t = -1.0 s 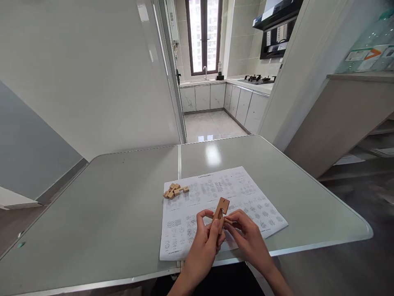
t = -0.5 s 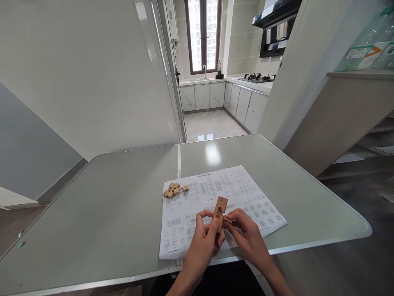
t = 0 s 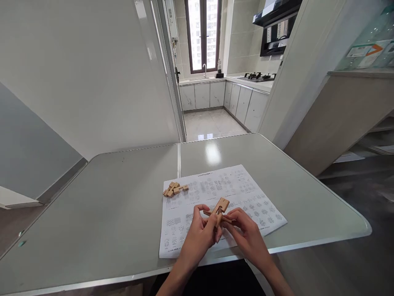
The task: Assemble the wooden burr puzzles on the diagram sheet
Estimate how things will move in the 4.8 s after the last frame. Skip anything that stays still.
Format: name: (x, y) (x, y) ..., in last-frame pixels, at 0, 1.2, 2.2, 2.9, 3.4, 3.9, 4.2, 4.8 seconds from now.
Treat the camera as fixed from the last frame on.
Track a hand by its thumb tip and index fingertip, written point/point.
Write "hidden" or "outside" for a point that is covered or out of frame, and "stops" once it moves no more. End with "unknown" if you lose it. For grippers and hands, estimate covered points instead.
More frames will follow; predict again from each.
dark wooden cross puzzle: (219, 212) (218, 217) (218, 211) (230, 177) (232, 163) (236, 163) (237, 164) (233, 165)
left hand: (220, 211)/(210, 214) (221, 217)/(213, 224) (214, 215)/(209, 228) (178, 218)/(173, 224) (169, 221)/(166, 224) stops
right hand: (225, 223)/(225, 225) (226, 221)/(227, 220) (230, 223)/(228, 224) (236, 177)/(241, 179) (236, 161)/(239, 163) (242, 162)/(244, 163) (242, 163)/(245, 163) (233, 164)/(234, 162)

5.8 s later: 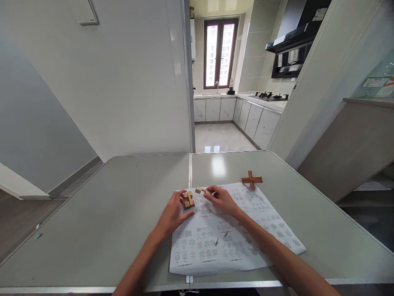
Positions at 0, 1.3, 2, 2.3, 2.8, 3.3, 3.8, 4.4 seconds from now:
light wooden burr puzzle: (191, 197) (206, 199) (205, 201) (205, 201) (204, 201) (204, 202) (199, 197) (197, 195)
left hand: (192, 211)/(187, 193) (210, 206)/(201, 188) (211, 206)/(204, 194) (212, 207)/(203, 194) (212, 208)/(204, 195) (214, 210)/(204, 195) (208, 203)/(196, 191) (207, 200)/(195, 190)
right hand: (205, 194)/(205, 195) (218, 183)/(212, 187) (210, 190)/(210, 199) (211, 190)/(208, 198) (207, 197)/(210, 200) (208, 194)/(210, 200) (209, 207)/(210, 202) (213, 192)/(211, 193)

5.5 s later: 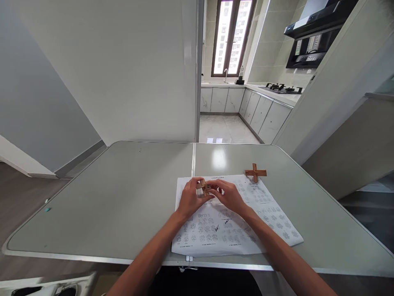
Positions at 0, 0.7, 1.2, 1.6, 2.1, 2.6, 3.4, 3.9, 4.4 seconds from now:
light wooden burr puzzle: (205, 188) (205, 186) (209, 182) (238, 169) (241, 169) stops
left hand: (214, 196)/(204, 182) (216, 198)/(206, 181) (212, 194)/(206, 175) (208, 186)/(204, 178) (208, 186)/(208, 186) (209, 188)/(209, 191) stops
right hand: (210, 190)/(206, 186) (213, 183)/(210, 186) (214, 177)/(215, 188) (234, 164)/(233, 171) (220, 173)/(220, 178) (209, 184)/(209, 189) (243, 165)/(238, 174) (257, 163)/(249, 168) (256, 163)/(252, 169)

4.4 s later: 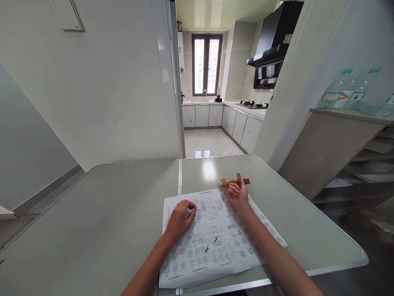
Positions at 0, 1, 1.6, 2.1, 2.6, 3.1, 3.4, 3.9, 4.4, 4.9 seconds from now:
dark wooden cross puzzle: (239, 182) (243, 175) (204, 191) (192, 203) (191, 201) (192, 202) (194, 205) (194, 205) (195, 209) (196, 208)
left hand: (196, 208)/(196, 213) (196, 209)/(196, 213) (196, 206)/(191, 199) (199, 215)/(192, 193) (195, 210)/(189, 192) (200, 214)/(189, 191) (201, 217)/(193, 193) (199, 216)/(192, 194) (205, 224)/(195, 196) (205, 223)/(196, 196)
right hand: (240, 176)/(237, 182) (241, 173)/(237, 177) (203, 197)/(202, 203) (196, 209)/(202, 217) (195, 207)/(199, 215) (203, 194)/(199, 198) (201, 198)/(200, 203) (201, 199)/(199, 203) (202, 202)/(200, 208) (203, 202)/(201, 207)

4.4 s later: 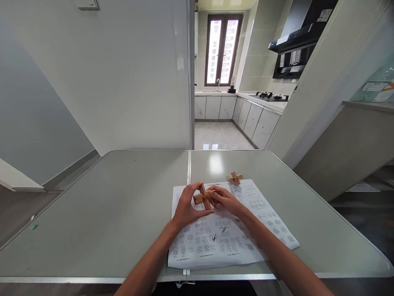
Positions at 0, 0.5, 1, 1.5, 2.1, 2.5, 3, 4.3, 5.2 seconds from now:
dark wooden cross puzzle: (204, 197) (205, 196) (205, 197) (204, 193) (203, 196) (208, 186) (207, 186) (200, 195) (197, 185)
dark slotted wooden piece: hidden hidden hidden hidden (196, 189) (184, 184) (180, 187) (180, 190) (180, 190)
dark slotted wooden piece: hidden hidden hidden hidden (202, 202) (206, 186) (206, 187) (190, 198) (177, 194)
left hand: (212, 212)/(204, 185) (212, 212)/(205, 185) (212, 210)/(204, 184) (210, 208)/(200, 180) (202, 196)/(194, 180) (193, 188)/(178, 177) (189, 191)/(177, 181) (195, 208)/(191, 186) (191, 197)/(176, 182)
right hand: (210, 191)/(208, 197) (212, 191)/(209, 196) (213, 191)/(211, 195) (212, 189)/(210, 191) (209, 193)/(207, 195) (215, 184)/(213, 187) (215, 184)/(214, 188) (210, 187)/(210, 193) (203, 181)/(204, 188)

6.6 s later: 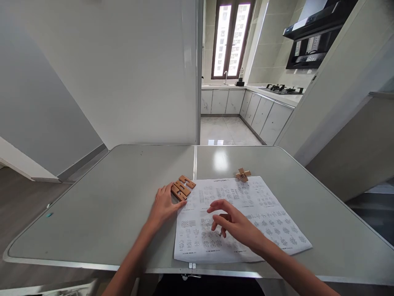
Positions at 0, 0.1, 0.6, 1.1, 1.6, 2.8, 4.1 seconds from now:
light wooden burr puzzle: (243, 175) (243, 175) (244, 174) (235, 172) (217, 192) (216, 190) (216, 195)
left hand: (184, 201)/(176, 184) (185, 200)/(176, 183) (190, 197)/(184, 180) (214, 194)/(213, 185) (224, 204)/(218, 181) (221, 201)/(219, 183) (208, 182)/(212, 189)
right hand: (212, 216)/(211, 210) (221, 213)/(219, 209) (248, 178)/(249, 177) (234, 175)/(233, 176) (223, 189)/(221, 190) (221, 197)/(222, 194) (218, 193)/(232, 203)

